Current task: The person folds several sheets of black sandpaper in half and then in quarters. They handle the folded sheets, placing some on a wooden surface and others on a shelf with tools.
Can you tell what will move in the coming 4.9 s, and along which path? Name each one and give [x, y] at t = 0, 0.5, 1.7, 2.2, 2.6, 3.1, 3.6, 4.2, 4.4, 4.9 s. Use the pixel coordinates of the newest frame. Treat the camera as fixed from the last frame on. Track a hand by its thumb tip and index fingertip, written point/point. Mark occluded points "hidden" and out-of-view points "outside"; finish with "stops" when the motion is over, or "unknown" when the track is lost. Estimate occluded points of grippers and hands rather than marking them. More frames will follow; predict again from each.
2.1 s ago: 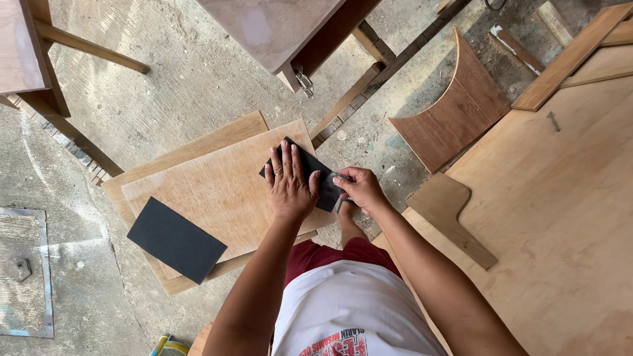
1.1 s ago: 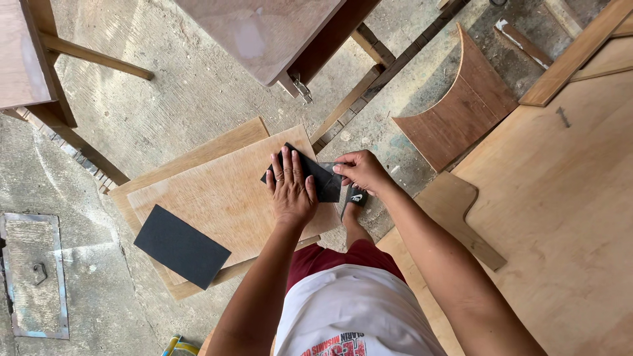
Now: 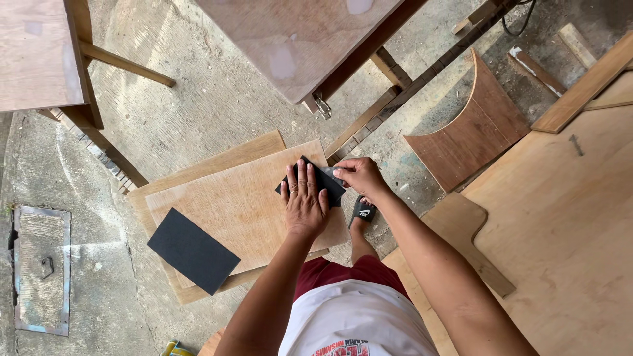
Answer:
large black sandpaper sheet: [194, 250] [194, 250] [194, 250] [194, 250] [194, 250] [194, 250] [185, 256] [282, 251] outside outside
small black sandpaper square: [316, 182] [315, 183] [314, 180] [313, 184] [296, 201] [259, 243] stops
gray metal scraper plate: [333, 177] [331, 175] [326, 168] [328, 156] [345, 178] [261, 204] [254, 224] [258, 241] stops
left hand: [325, 192]/[310, 166] [325, 191]/[310, 165] [323, 192]/[309, 165] [322, 191]/[307, 164] [302, 219]/[274, 185] [221, 249]/[207, 243] [182, 286]/[157, 287] [240, 310]/[248, 276] outside outside
right hand: [334, 172]/[333, 166] [333, 171]/[332, 164] [329, 163]/[330, 157] [344, 148]/[348, 145] [362, 169]/[367, 166] [273, 190]/[272, 183] [244, 230]/[237, 220] [309, 277]/[338, 240] outside unknown

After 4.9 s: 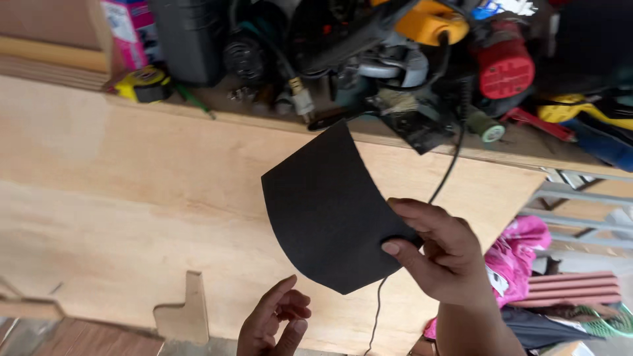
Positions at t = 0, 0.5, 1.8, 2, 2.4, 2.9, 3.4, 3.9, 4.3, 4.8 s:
large black sandpaper sheet: [334, 210] outside hidden hidden hidden hidden hidden hidden hidden hidden
gray metal scraper plate: outside outside outside outside outside outside outside outside [207, 243] [376, 116]
yellow-backed 3M sandpaper piece: outside outside outside outside outside outside outside outside [335, 204] [535, 207]
left hand: [301, 319]/[294, 282] [374, 254]/[372, 204] outside outside outside outside outside outside [200, 267]/[209, 266] [372, 143]/[383, 140]
right hand: [391, 247]/[396, 204] outside outside outside outside outside outside outside [367, 237]/[379, 222] [583, 256]/[613, 258]

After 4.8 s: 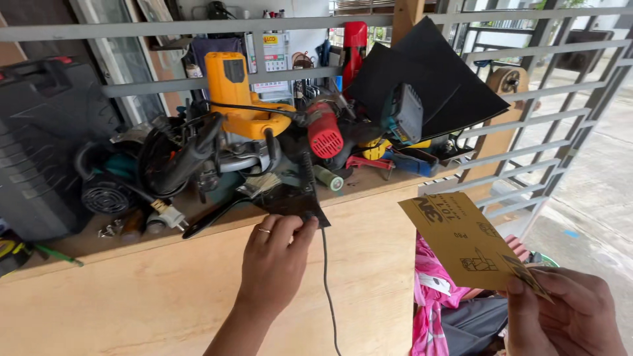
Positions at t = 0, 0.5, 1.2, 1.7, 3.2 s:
gray metal scraper plate: [297, 206] [284, 197] [268, 187] hidden hidden
yellow-backed 3M sandpaper piece: [465, 242] [518, 80] hidden hidden hidden
left hand: [304, 227]/[313, 221] [332, 204]/[315, 180] [269, 322]/[269, 307] outside unknown
right hand: [518, 281]/[540, 276] [577, 113]/[575, 107] [291, 323]/[282, 326] outside unknown

